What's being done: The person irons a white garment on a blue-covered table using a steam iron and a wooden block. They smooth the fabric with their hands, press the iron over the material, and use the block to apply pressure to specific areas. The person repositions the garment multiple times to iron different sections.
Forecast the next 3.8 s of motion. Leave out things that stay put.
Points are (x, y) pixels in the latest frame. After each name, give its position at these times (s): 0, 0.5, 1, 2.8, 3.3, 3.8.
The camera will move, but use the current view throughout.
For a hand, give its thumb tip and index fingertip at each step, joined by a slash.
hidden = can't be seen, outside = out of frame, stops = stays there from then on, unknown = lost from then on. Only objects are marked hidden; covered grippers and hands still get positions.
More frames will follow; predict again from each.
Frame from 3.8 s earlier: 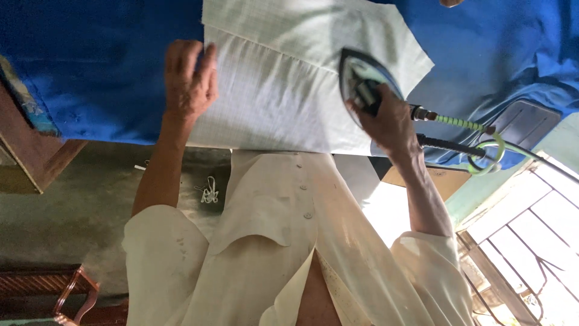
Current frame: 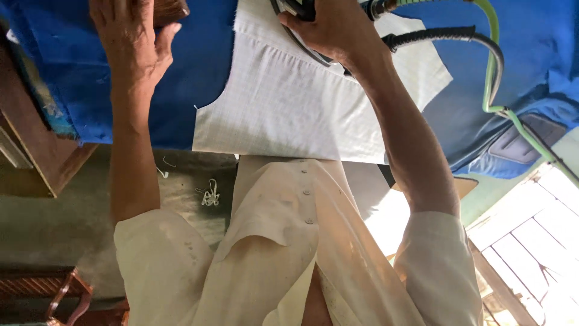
steam iron: (309, 23) (377, 50) (441, 76) (427, 77) (445, 80) (494, 121)
wooden block: (165, 11) (298, 54) (303, 35) (364, 83) (366, 78) (363, 73)
left hand: (181, 17)/outside (296, 66)/(325, 56) (334, 67)/(352, 63) (366, 94)/(394, 87) (383, 94)/(406, 80) (421, 83)/(423, 90)

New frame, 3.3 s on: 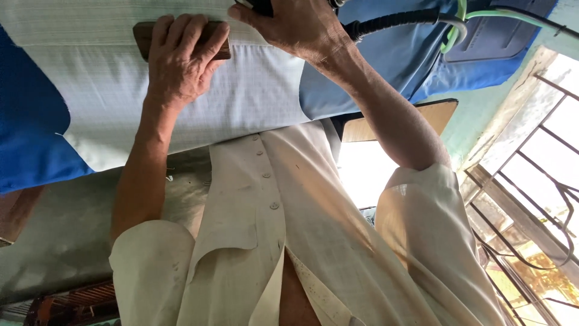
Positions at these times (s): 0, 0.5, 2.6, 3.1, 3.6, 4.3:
steam iron: (264, 6) (368, 33) hidden hidden (366, 26) (474, 26)
wooden block: (182, 41) (179, 36) hidden hidden (285, 49) outside
left hand: (226, 51)/(226, 25) (274, 15)/(281, 23) unknown
right hand: (233, 7)/(270, 10) (368, 2)/(390, 8) unknown

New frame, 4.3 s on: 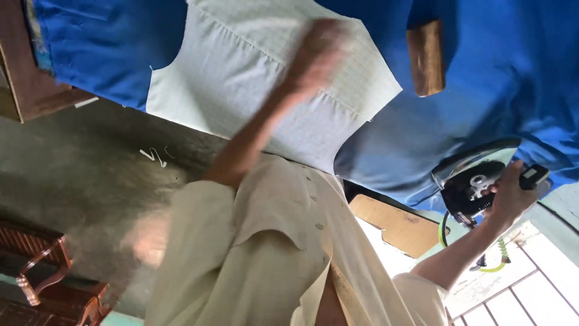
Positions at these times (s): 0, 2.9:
steam iron: (479, 181) (398, 174)
white garment: (262, 77) outside
left hand: (329, 50)/(339, 35) (44, 63)/(61, 53)

